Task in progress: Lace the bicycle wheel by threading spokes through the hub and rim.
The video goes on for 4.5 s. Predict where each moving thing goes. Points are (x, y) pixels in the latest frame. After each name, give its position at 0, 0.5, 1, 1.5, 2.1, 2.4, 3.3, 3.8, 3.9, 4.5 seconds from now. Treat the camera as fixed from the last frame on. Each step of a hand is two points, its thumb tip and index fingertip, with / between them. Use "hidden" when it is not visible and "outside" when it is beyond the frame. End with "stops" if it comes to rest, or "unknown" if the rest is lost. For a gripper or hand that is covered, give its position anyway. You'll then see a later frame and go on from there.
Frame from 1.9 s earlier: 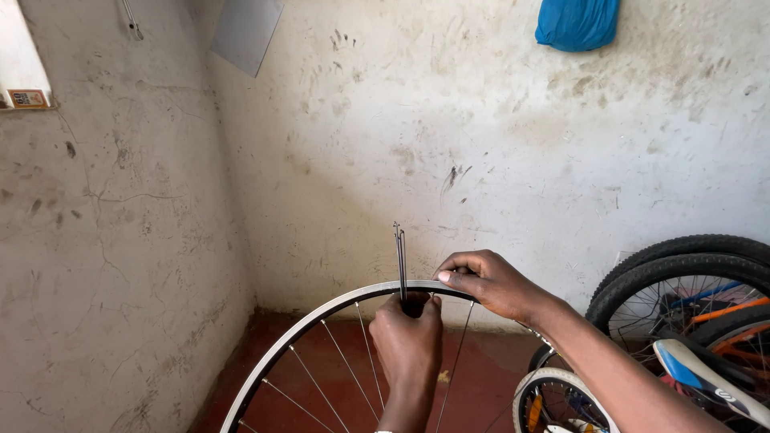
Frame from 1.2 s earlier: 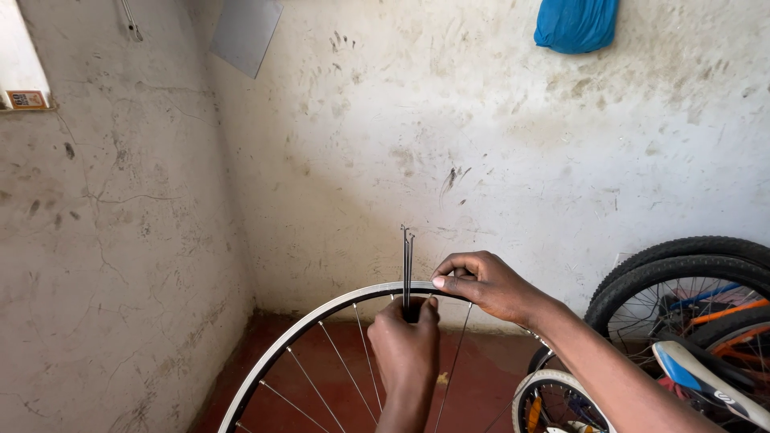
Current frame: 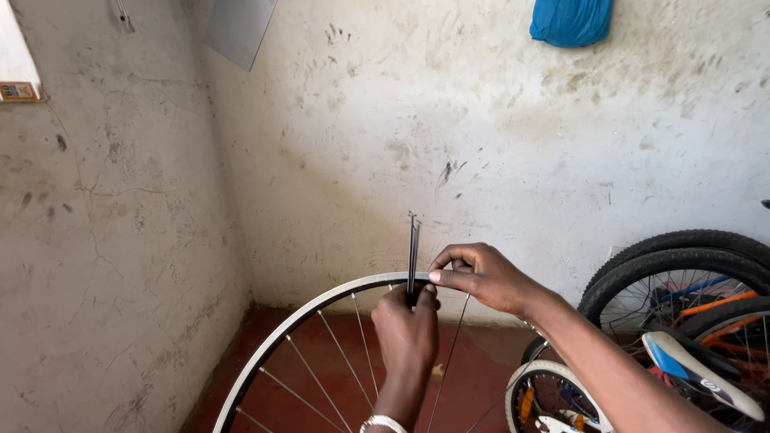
bundle of metal spokes: (413, 259) (412, 253) (414, 252) (406, 257) (406, 257) (402, 266) (390, 263) (405, 270) (395, 268) (377, 264)
left hand: (427, 287)/(438, 296) (426, 286)/(434, 295) (425, 290)/(426, 295) (425, 290)/(427, 297) (426, 291)/(426, 298) (417, 293)/(438, 303) (414, 296)/(431, 303) (417, 294)/(434, 304) (419, 290)/(431, 299) (391, 286)/(407, 290)

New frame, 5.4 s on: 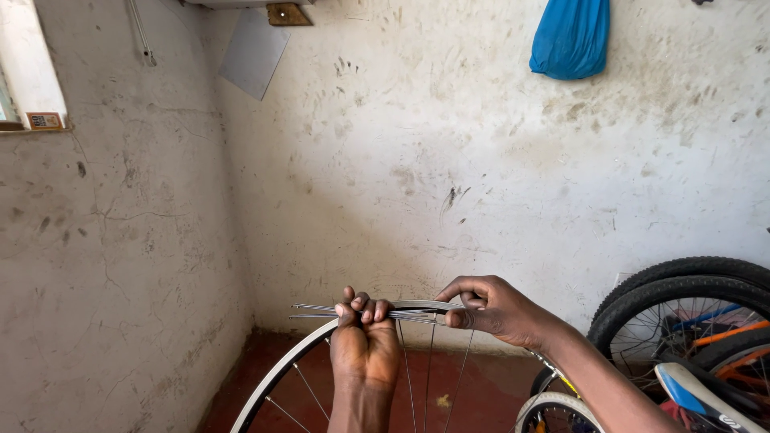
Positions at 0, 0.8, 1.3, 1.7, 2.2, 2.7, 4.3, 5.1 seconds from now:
bicycle wheel with silver and black rim: (421, 376) (425, 379) (432, 382) (425, 390) (406, 386) (414, 381) (403, 395) (408, 414)
bundle of metal spokes: (365, 313) (367, 309) (381, 326) (382, 354) (383, 385) (378, 378) (395, 371) (381, 365)
left hand: (342, 303)/(347, 292) (355, 298)/(365, 294) (387, 345)/(416, 363) unknown
right hand: (444, 315)/(437, 306) (439, 323)/(435, 306) (435, 303)/(438, 312) (436, 287)/(437, 297) (384, 282)/(389, 280) (377, 363)/(377, 370) (391, 365)/(400, 410) outside

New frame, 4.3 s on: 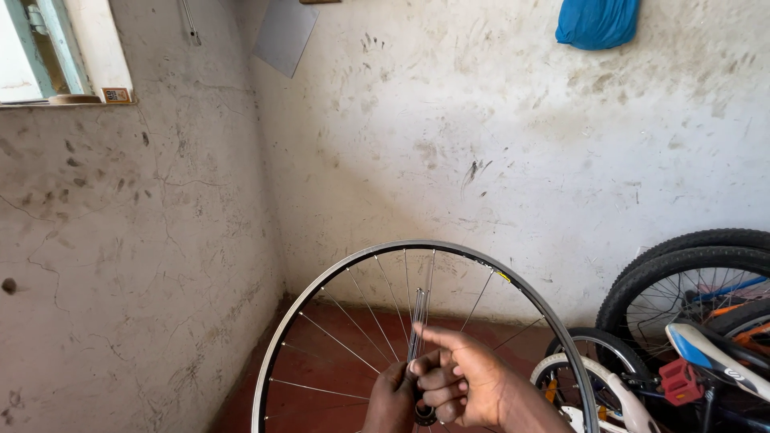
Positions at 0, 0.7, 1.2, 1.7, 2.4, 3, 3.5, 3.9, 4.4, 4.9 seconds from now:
bicycle wheel with silver and black rim: (423, 361) (428, 375) (427, 380) (427, 382) (425, 382) (427, 379) (431, 381) (433, 382) stops
bundle of metal spokes: (416, 337) (403, 330) (401, 330) (402, 330) (400, 330) (402, 329) (408, 332) stops
left hand: (416, 368)/(422, 381) (409, 343)/(428, 359) (406, 340)/(426, 357) (408, 342)/(429, 359) (406, 341)/(425, 357) (408, 343)/(431, 357) (412, 344)/(433, 364) (415, 348)/(434, 365) stops
right hand: (413, 329)/(421, 370) (442, 425)/outside (430, 426)/outside (430, 425)/outside (431, 426)/outside (418, 407)/(429, 429) (427, 377)/(424, 419) (430, 367)/(432, 415) (416, 408)/outside (425, 414)/outside

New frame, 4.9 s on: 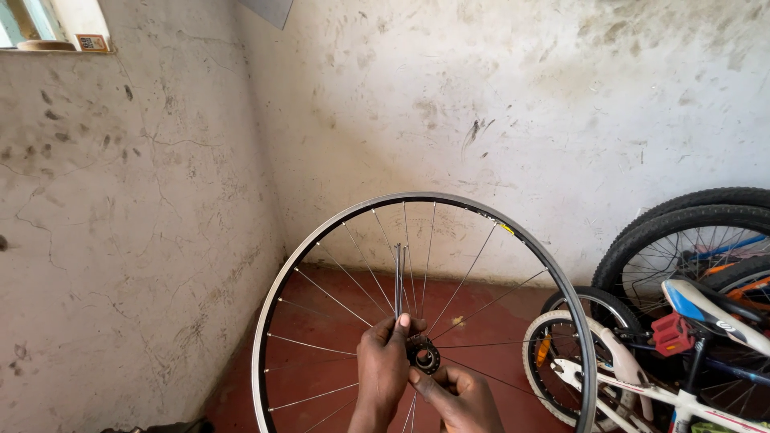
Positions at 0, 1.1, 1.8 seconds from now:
single metal spoke: hidden (425, 291) (444, 268)
right hand: (414, 373)/(425, 392) (414, 330)/(432, 342) (428, 322)/(424, 336)

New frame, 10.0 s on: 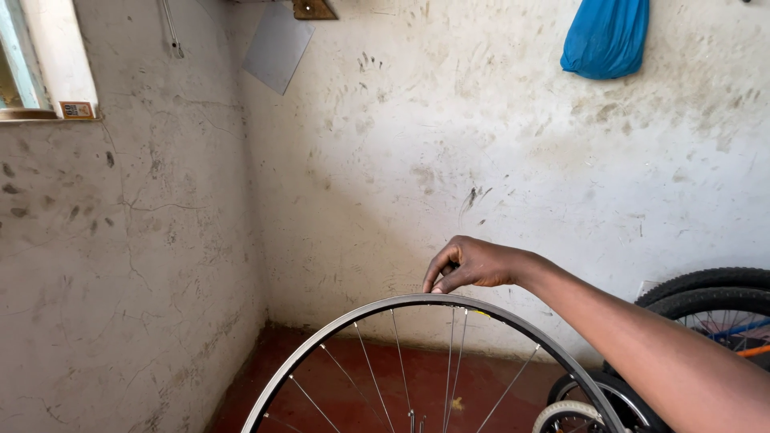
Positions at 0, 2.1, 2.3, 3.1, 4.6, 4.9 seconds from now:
bicycle wheel with silver and black rim: (433, 379) (422, 385) (417, 382) (422, 378) stops
bundle of metal spokes: hidden hidden hidden (388, 287) (423, 280) (420, 279)
single metal spoke: (450, 367) (398, 375) (392, 372) (405, 376) (414, 407) (418, 413)

